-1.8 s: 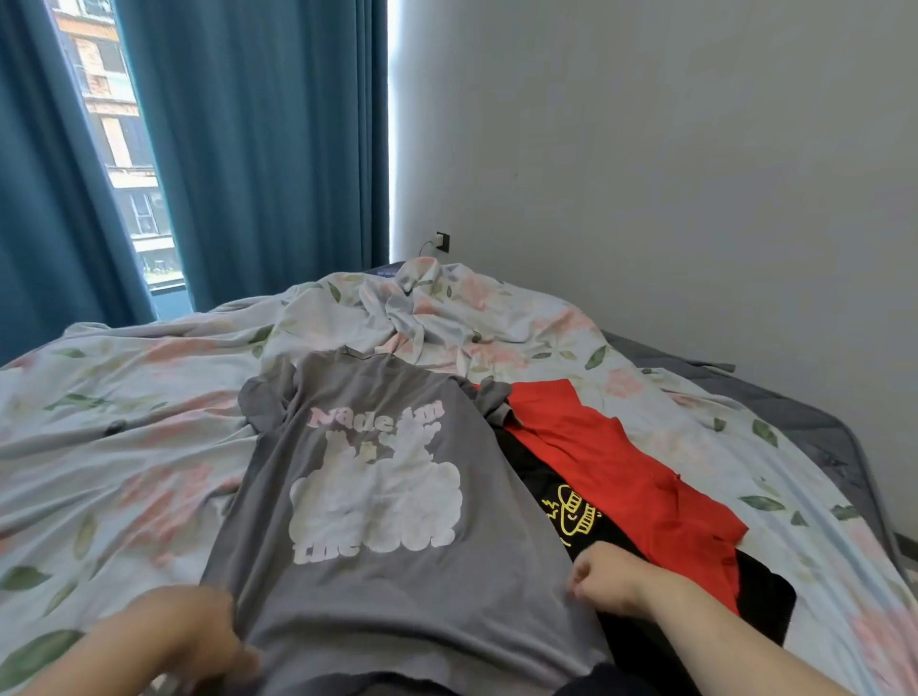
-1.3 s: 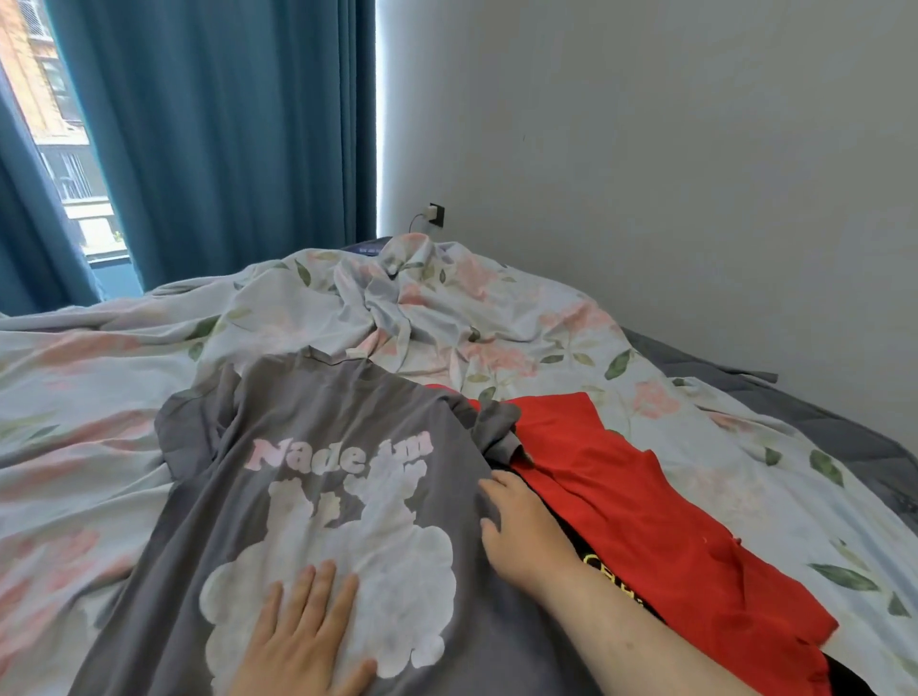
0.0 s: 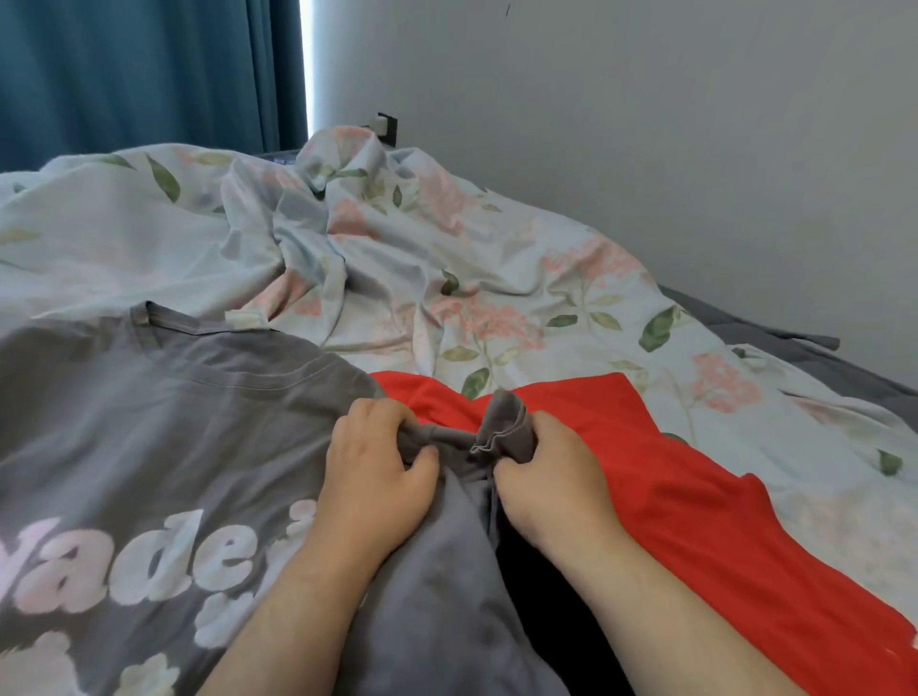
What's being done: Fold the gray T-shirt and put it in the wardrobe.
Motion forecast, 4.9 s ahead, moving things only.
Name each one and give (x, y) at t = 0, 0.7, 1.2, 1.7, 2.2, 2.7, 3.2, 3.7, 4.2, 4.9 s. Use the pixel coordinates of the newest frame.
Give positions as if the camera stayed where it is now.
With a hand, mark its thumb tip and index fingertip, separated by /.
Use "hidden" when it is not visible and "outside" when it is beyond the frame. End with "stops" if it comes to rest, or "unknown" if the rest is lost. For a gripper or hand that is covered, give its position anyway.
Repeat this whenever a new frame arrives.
gray T-shirt: (215, 545) (273, 536) (277, 540) (273, 544) (268, 552) (255, 548) (250, 544) (240, 545) (256, 545) (282, 518)
left hand: (428, 449)/(422, 435) (503, 490)/(465, 381) (498, 477)/(445, 391) (539, 524)/(495, 403) (540, 508)/(486, 405) (354, 363)/(445, 387) (379, 395)/(426, 385) (372, 406)/(364, 338) (511, 514)/(509, 420) (514, 517)/(483, 401)
right hand: (505, 454)/(507, 451) (637, 484)/(635, 472) (669, 475)/(644, 423) (618, 456)/(597, 375) (631, 454)/(584, 352) (529, 431)/(507, 402) (489, 390)/(477, 377) (533, 538)/(506, 519) (565, 620)/(595, 648) (517, 396)/(504, 393)

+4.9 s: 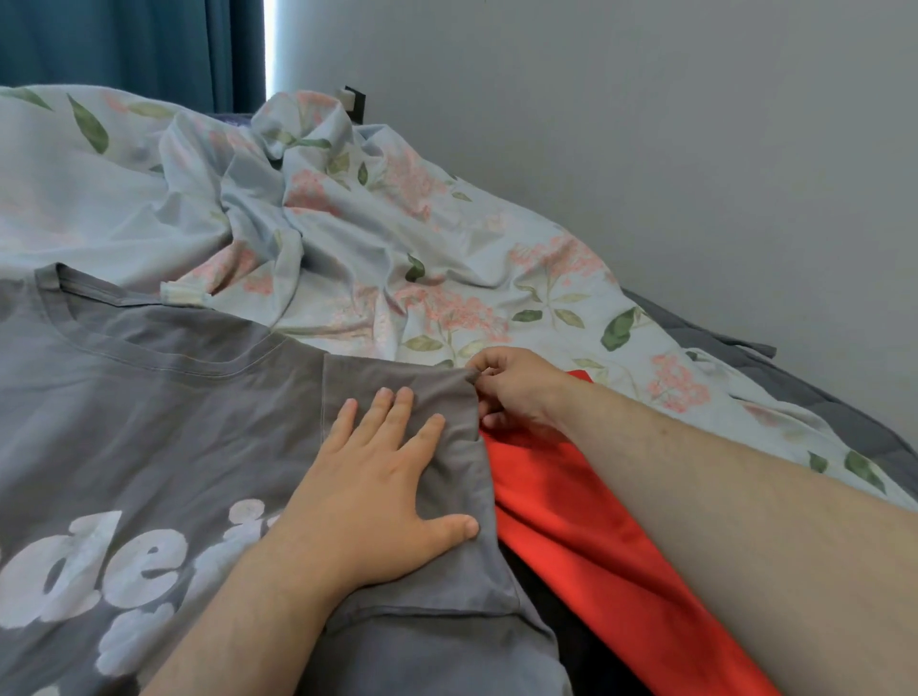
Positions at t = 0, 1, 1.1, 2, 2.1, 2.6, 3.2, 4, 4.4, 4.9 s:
gray T-shirt: (215, 517) (176, 567) (172, 572) outside outside outside outside (54, 681) outside outside
left hand: (476, 517)/(448, 394) (416, 455)/(423, 379) (414, 444)/(422, 386) outside outside outside outside outside outside unknown
right hand: (481, 390)/(468, 386) (498, 548)/(476, 492) (468, 545)/(466, 487) (461, 547)/(474, 499) (459, 548)/(476, 489) outside outside outside outside outside

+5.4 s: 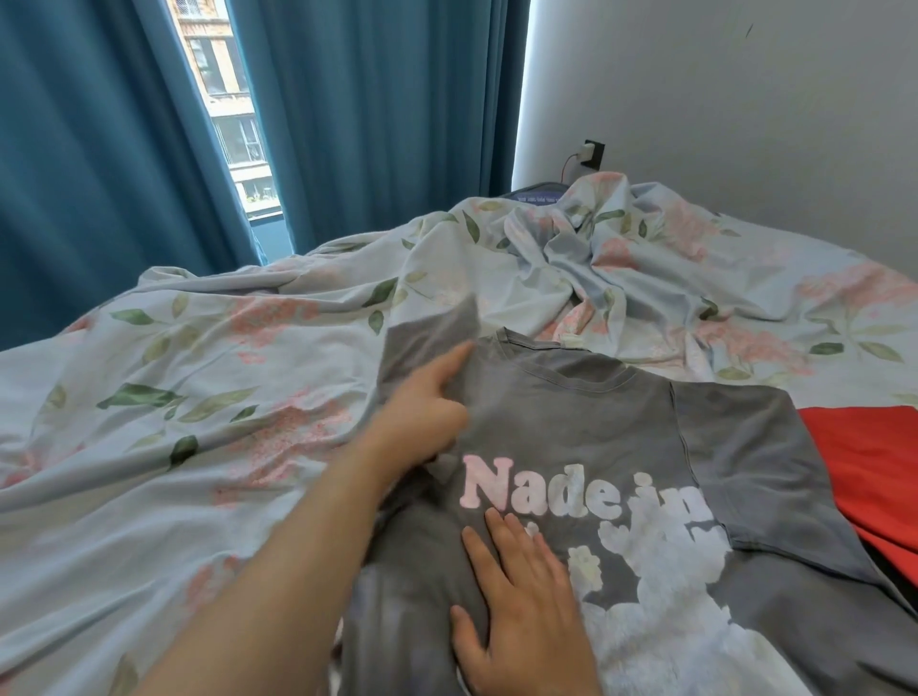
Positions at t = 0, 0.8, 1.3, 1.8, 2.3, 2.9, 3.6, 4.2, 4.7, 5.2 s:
gray T-shirt: (602, 545) (619, 578) (616, 600) (645, 649) outside outside hidden hidden hidden hidden
left hand: (451, 415)/(476, 334) (431, 467)/(413, 427) outside/(379, 666) (439, 644)/(378, 569) outside outside unknown
right hand: (450, 627)/(463, 537) (449, 618)/(464, 540) (459, 579)/(467, 512) outside outside outside unknown

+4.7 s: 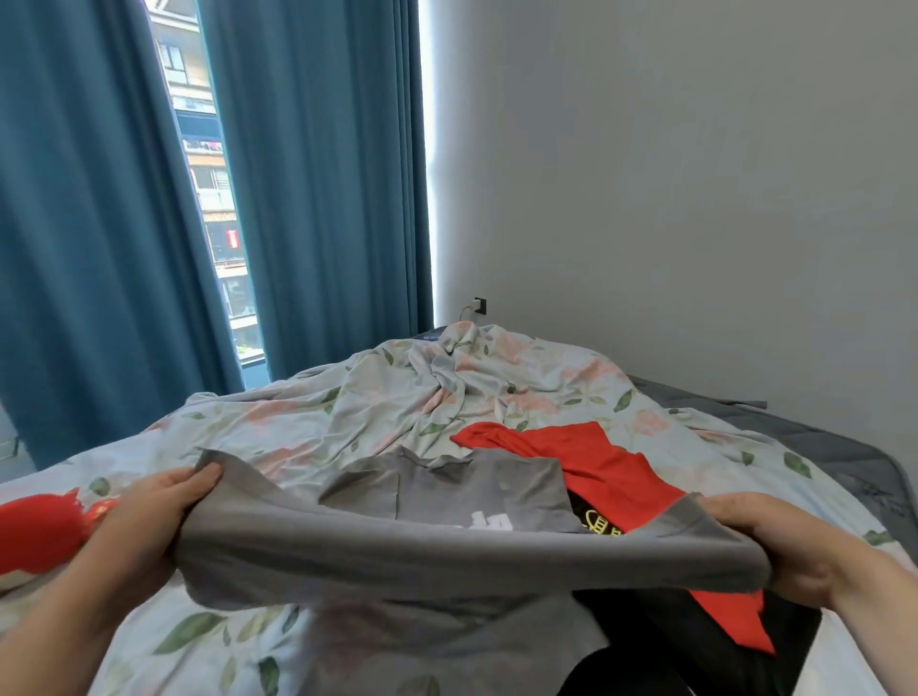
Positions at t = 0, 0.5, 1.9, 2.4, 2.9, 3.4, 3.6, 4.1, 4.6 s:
gray T-shirt: (452, 545) (458, 545) hidden hidden (458, 583) (470, 600) (471, 577) (472, 556) (456, 575)
left hand: (220, 467)/(237, 479) (272, 494)/(285, 500) unknown
right hand: (686, 532)/(672, 547) (640, 475)/(634, 477) unknown

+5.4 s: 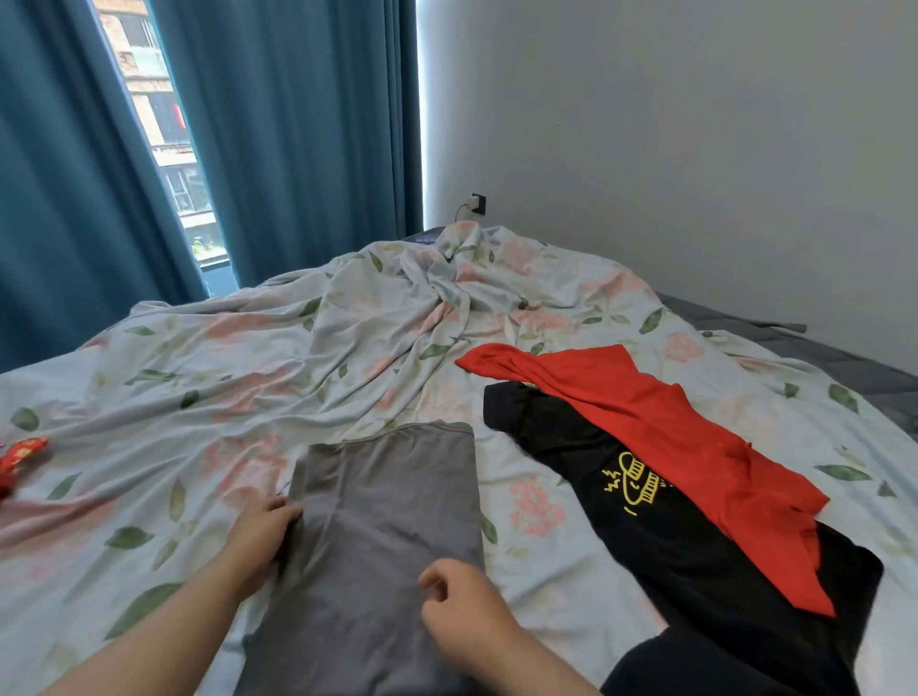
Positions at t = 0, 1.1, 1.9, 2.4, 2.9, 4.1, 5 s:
gray T-shirt: (376, 567) (396, 589) (406, 636) (422, 640) (426, 613) (434, 590) (812, 628)
left hand: (303, 512)/(312, 505) outside (269, 657)/(272, 656) (305, 594)/(335, 613) (350, 608)/(343, 576) (387, 570)/(323, 559) (766, 620)/(699, 537)
right hand: (429, 599)/(412, 590) (523, 648)/(488, 635) (533, 593)/(520, 609) (548, 584)/(535, 596) (516, 609)/(515, 600) (492, 580)/(529, 575) outside

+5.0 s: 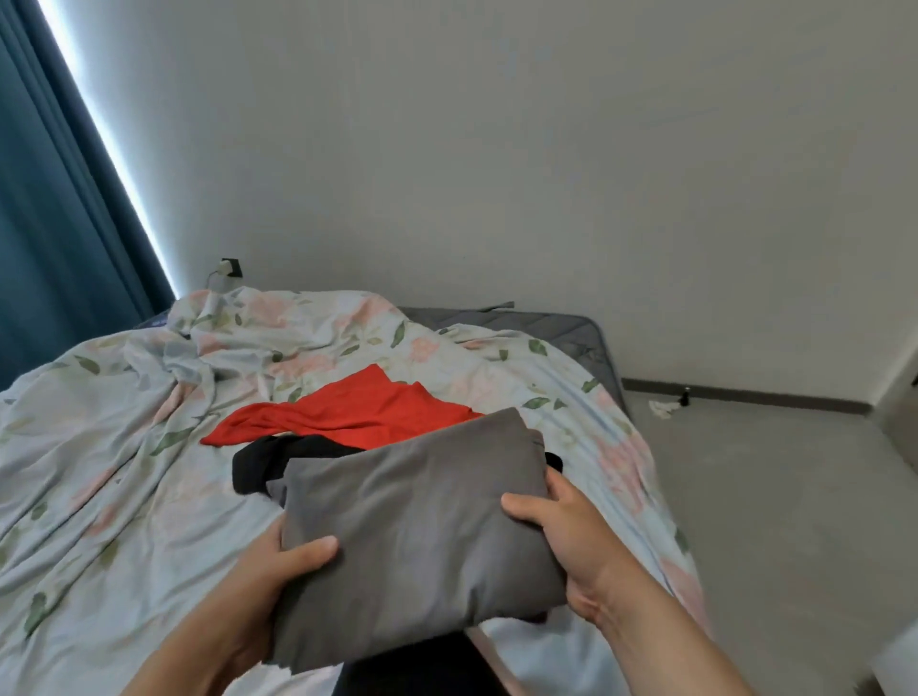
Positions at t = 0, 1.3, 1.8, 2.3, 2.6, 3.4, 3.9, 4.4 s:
gray T-shirt: (416, 542) (894, 341) outside outside outside hidden hidden hidden
left hand: (350, 559)/(351, 514) (874, 321)/(793, 338) outside outside outside unknown
right hand: (501, 505)/(496, 470) outside outside outside outside unknown

